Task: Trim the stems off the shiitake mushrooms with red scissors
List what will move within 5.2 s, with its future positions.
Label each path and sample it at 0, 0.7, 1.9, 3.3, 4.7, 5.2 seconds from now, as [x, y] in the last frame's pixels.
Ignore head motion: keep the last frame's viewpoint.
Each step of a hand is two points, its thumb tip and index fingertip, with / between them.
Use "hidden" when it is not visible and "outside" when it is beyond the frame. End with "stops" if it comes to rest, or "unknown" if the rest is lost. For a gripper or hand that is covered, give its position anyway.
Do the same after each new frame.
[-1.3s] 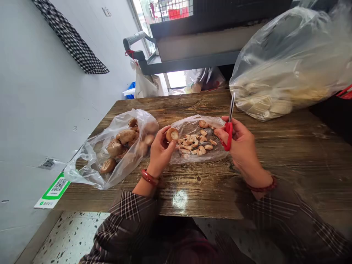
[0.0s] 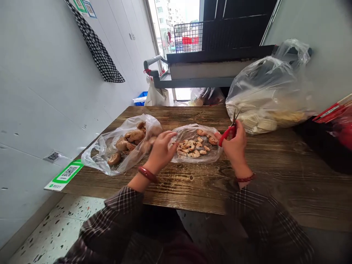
red-handled scissors: [230, 129] [238, 132] [239, 131] [239, 130] [213, 137] [206, 141]
shiitake mushroom: [201, 133] [216, 138] hidden hidden hidden [187, 133]
left hand: [178, 143]/[179, 135] [218, 144]/[214, 135] unknown
right hand: [216, 134]/[233, 120] [227, 130]/[233, 128] [228, 130]/[236, 125] [229, 130]/[237, 124] [205, 142]/[208, 129] [197, 146]/[201, 135]

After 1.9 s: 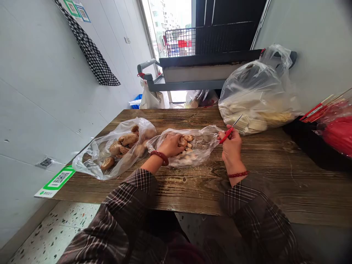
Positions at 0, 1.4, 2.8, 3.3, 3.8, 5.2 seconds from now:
red-handled scissors: [229, 132] [230, 131] [204, 139] [197, 143] [196, 148] [193, 154]
shiitake mushroom: hidden hidden [183, 144] [186, 148] [176, 142] [174, 140]
right hand: [219, 132]/[227, 127] [220, 131]/[228, 126] [197, 144]/[199, 131] [189, 148]/[193, 138] [190, 151]/[190, 138] [194, 157]/[190, 148]

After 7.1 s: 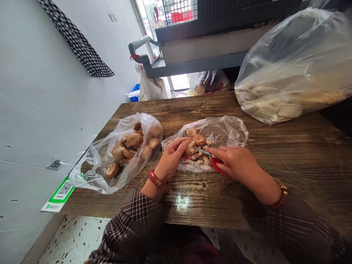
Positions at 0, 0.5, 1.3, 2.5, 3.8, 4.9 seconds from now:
red-handled scissors: [212, 158] [213, 151] [214, 149] [212, 159] [212, 148] [211, 152]
shiitake mushroom: [190, 147] [187, 142] [185, 146] [189, 149] [203, 151] [182, 140]
left hand: [190, 141]/[194, 140] [191, 145]/[192, 134] [182, 136]/[189, 138] [186, 135]/[192, 144] [207, 161]/[206, 144] [180, 136]/[186, 133]
right hand: [216, 160]/[207, 150] [216, 154]/[209, 143] [219, 150]/[211, 141] [214, 160]/[208, 154] [206, 154]/[206, 141] [213, 156]/[206, 145]

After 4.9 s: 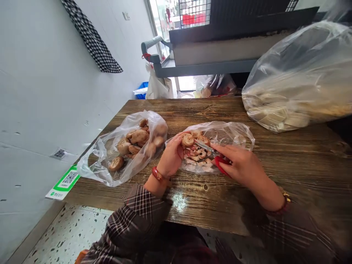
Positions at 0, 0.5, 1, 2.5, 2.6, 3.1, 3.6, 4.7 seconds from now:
red-handled scissors: [215, 155] [213, 157] [214, 157] [217, 150] [216, 151] [238, 138] [230, 144] [230, 137]
shiitake mushroom: [188, 140] [190, 143] [194, 145] [205, 153] [202, 149] [200, 151] [122, 137] hidden
left hand: [186, 137]/[192, 134] [188, 139]/[194, 135] [192, 140]/[197, 137] [210, 163]/[209, 145] [207, 157]/[204, 142] [202, 154]/[203, 142] [131, 139]/[132, 128] [205, 146]/[207, 137]
right hand: [217, 159]/[210, 147] [215, 160]/[209, 151] [213, 161]/[209, 152] [209, 157]/[210, 142] [209, 158]/[210, 143] [232, 144]/[233, 128] [226, 150]/[227, 133] [224, 142]/[227, 127]

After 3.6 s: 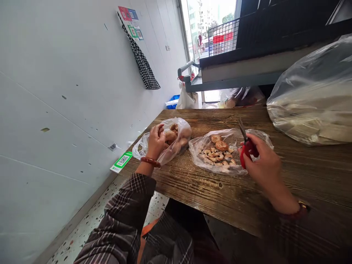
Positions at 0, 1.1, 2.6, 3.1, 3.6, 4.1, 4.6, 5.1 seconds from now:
red-handled scissors: [246, 144] [247, 140] [232, 157] [230, 159] [229, 158] [229, 158] [229, 161] [230, 157]
shiitake mushroom: [222, 146] hidden [212, 142] [213, 145] [211, 143] [210, 146] [211, 149] [210, 142]
left hand: [167, 134]/[168, 127] [224, 149]/[227, 140] [213, 147]/[212, 137] [214, 148]/[215, 139] [208, 141]/[211, 136] [209, 141]/[214, 141] [211, 142]/[216, 145] [212, 146]/[214, 137]
right hand: [242, 150]/[243, 135] [241, 144]/[245, 131] [233, 160]/[230, 151] [231, 160]/[230, 156] [231, 160]/[228, 151] [232, 161]/[227, 152] [231, 162]/[229, 158] [231, 160]/[228, 151]

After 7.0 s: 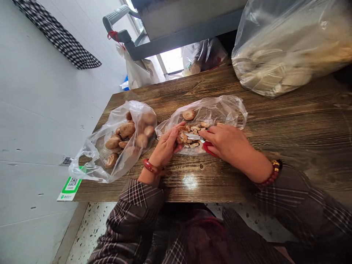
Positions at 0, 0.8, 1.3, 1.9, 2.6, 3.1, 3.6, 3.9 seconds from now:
red-handled scissors: [203, 142] [206, 128] [202, 131] [207, 126] [223, 115] [218, 118] [219, 112] [218, 116]
shiitake mushroom: [182, 136] [189, 135] [192, 136] [185, 135] [165, 130] [118, 138] hidden hidden
left hand: [180, 128]/[187, 122] [185, 136]/[188, 125] [195, 147]/[196, 127] [195, 144]/[190, 128] [174, 135]/[164, 123] [124, 147]/[118, 135] [186, 133]/[190, 126] [190, 120]/[190, 112]
right hand: [206, 143]/[202, 136] [201, 138]/[198, 123] [198, 141]/[195, 127] [198, 135]/[199, 123] [214, 122]/[216, 103] [210, 125]/[212, 108] [211, 121]/[211, 103] [210, 123]/[211, 106]

